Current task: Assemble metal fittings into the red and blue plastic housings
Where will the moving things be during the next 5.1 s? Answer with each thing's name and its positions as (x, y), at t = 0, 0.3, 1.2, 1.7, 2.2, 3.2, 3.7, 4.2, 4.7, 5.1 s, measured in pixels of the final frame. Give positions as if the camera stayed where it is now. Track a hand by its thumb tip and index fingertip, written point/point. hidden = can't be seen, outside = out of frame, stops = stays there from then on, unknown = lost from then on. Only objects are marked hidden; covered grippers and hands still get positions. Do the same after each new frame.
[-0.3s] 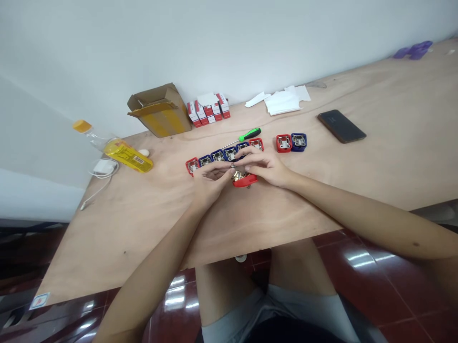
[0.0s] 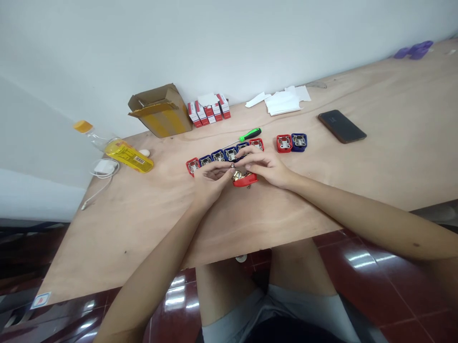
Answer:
red plastic housing with metal fitting: (244, 179) (244, 178) (246, 183) (247, 183) (247, 183) (247, 184) (241, 181) (245, 195) (248, 196) (235, 184)
left hand: (236, 169)/(233, 165) (236, 169)/(233, 165) (241, 174)/(237, 169) (242, 174)/(239, 169) (243, 175)/(239, 169) (242, 175)/(239, 171) (235, 170)/(233, 166) (246, 181)/(244, 177) (247, 184)/(239, 180) (232, 170)/(228, 167)
right hand: (245, 166)/(234, 165) (245, 166)/(234, 164) (239, 171)/(239, 167) (240, 171)/(240, 170) (242, 172)/(239, 161) (243, 175)/(235, 160) (248, 170)/(239, 161) (247, 183)/(242, 176) (246, 182)/(237, 174) (247, 176)/(243, 177)

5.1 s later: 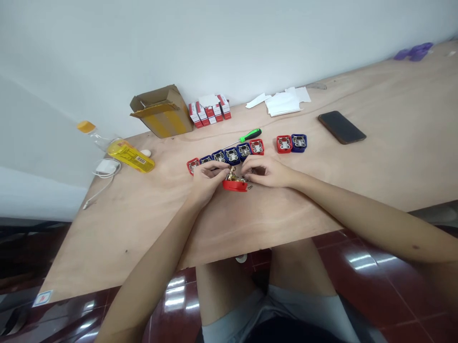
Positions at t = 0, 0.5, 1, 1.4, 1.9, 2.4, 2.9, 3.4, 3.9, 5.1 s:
red plastic housing with metal fitting: (235, 184) (238, 173) (239, 172) (244, 167) (273, 142) (270, 142) stops
red plastic housing with metal fitting: (257, 147) (257, 147) (257, 147) (257, 147) (257, 147) (257, 147) (256, 148) (256, 145) (237, 167) (244, 178)
left hand: (232, 170)/(229, 167) (240, 182)/(236, 165) (240, 180)/(240, 169) (237, 175)/(238, 174) (231, 175)/(237, 171) (235, 179)/(246, 171) (238, 180)/(252, 177) (237, 177)/(251, 170) (241, 176)/(236, 150) (238, 170)/(239, 159)
right hand: (247, 176)/(243, 177) (243, 175)/(238, 164) (243, 178)/(242, 171) (247, 179)/(246, 165) (274, 153)/(271, 135) (271, 153)/(263, 135) (259, 157)/(251, 143) (258, 156)/(252, 137) (247, 175)/(232, 153) (239, 160)/(242, 164)

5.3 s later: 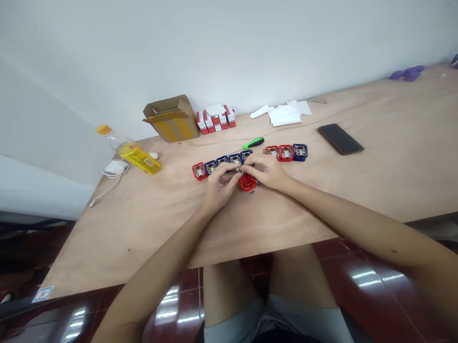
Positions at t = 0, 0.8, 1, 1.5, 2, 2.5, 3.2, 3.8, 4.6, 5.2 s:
right hand: (242, 167)/(244, 172) (243, 168)/(240, 169) (246, 165)/(238, 167) (248, 163)/(236, 165) (247, 164)/(234, 164) (240, 168)/(240, 170) (241, 169)/(239, 169) (242, 170)/(238, 165) (243, 171)/(236, 159) (245, 169)/(236, 161)

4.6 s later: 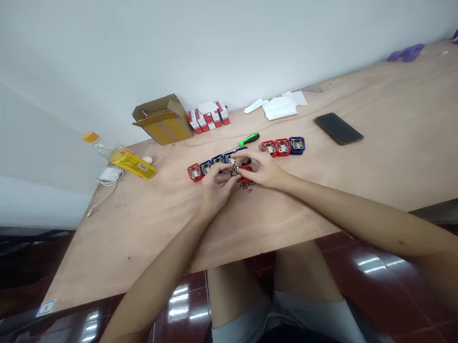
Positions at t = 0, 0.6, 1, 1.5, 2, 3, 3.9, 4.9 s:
red plastic housing with metal fitting: (243, 173) (243, 174) (243, 174) (232, 171) (242, 194) (246, 197) (245, 194) (239, 195)
left hand: (239, 176)/(232, 167) (239, 174)/(232, 166) (238, 175)/(233, 166) (223, 166)/(218, 160) (239, 182)/(241, 177) (245, 184)/(242, 178) (242, 182)/(239, 176) (240, 181)/(238, 176)
right hand: (239, 169)/(230, 157) (240, 167)/(230, 160) (239, 169)/(230, 159) (250, 156)/(239, 151) (248, 178)/(243, 176) (245, 184)/(234, 176) (242, 178)/(241, 175) (245, 179)/(243, 180)

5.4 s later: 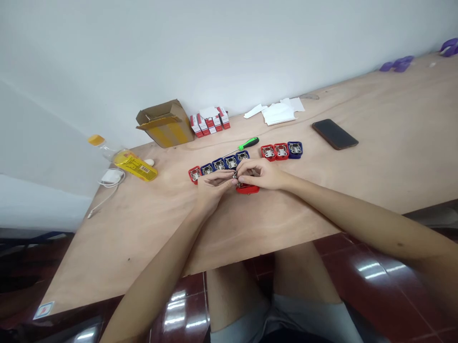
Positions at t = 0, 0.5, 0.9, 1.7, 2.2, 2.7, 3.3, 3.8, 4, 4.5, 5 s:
right hand: (239, 180)/(238, 179) (239, 178)/(239, 181) (239, 178)/(238, 177) (241, 174)/(234, 173) (244, 172)/(233, 172) (243, 170)/(234, 175) (237, 175)/(235, 175) stops

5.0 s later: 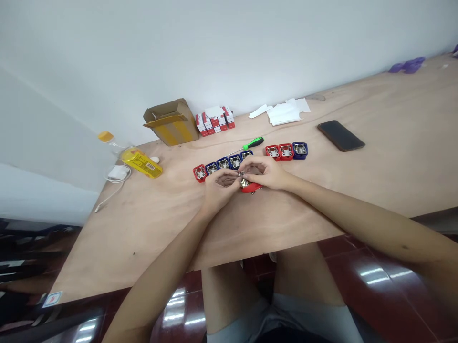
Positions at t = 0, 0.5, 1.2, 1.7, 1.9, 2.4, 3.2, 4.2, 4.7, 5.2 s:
red plastic housing with metal fitting: (250, 186) (247, 193) (251, 198) (248, 197) (242, 187) (247, 175) (262, 157) (257, 162) stops
blue plastic housing with metal fitting: (247, 155) (247, 155) (247, 155) (247, 155) (247, 155) (247, 155) (247, 155) (246, 161) (246, 159) (239, 176)
left hand: (245, 179)/(238, 176) (241, 181)/(236, 179) (250, 186)/(244, 182) (245, 184)/(238, 181) (236, 174)/(232, 171) (245, 184)/(243, 173) (226, 188)/(227, 192) (240, 191)/(241, 192) (243, 189)/(245, 190) (244, 184)/(237, 163)
right hand: (243, 177)/(239, 172) (250, 182)/(246, 182) (250, 186)/(244, 181) (250, 181)/(247, 182) (250, 184)/(243, 179) (244, 184)/(245, 173) (260, 157)/(258, 156) (253, 167)/(248, 163) (250, 165)/(251, 156) (247, 181)/(233, 161)

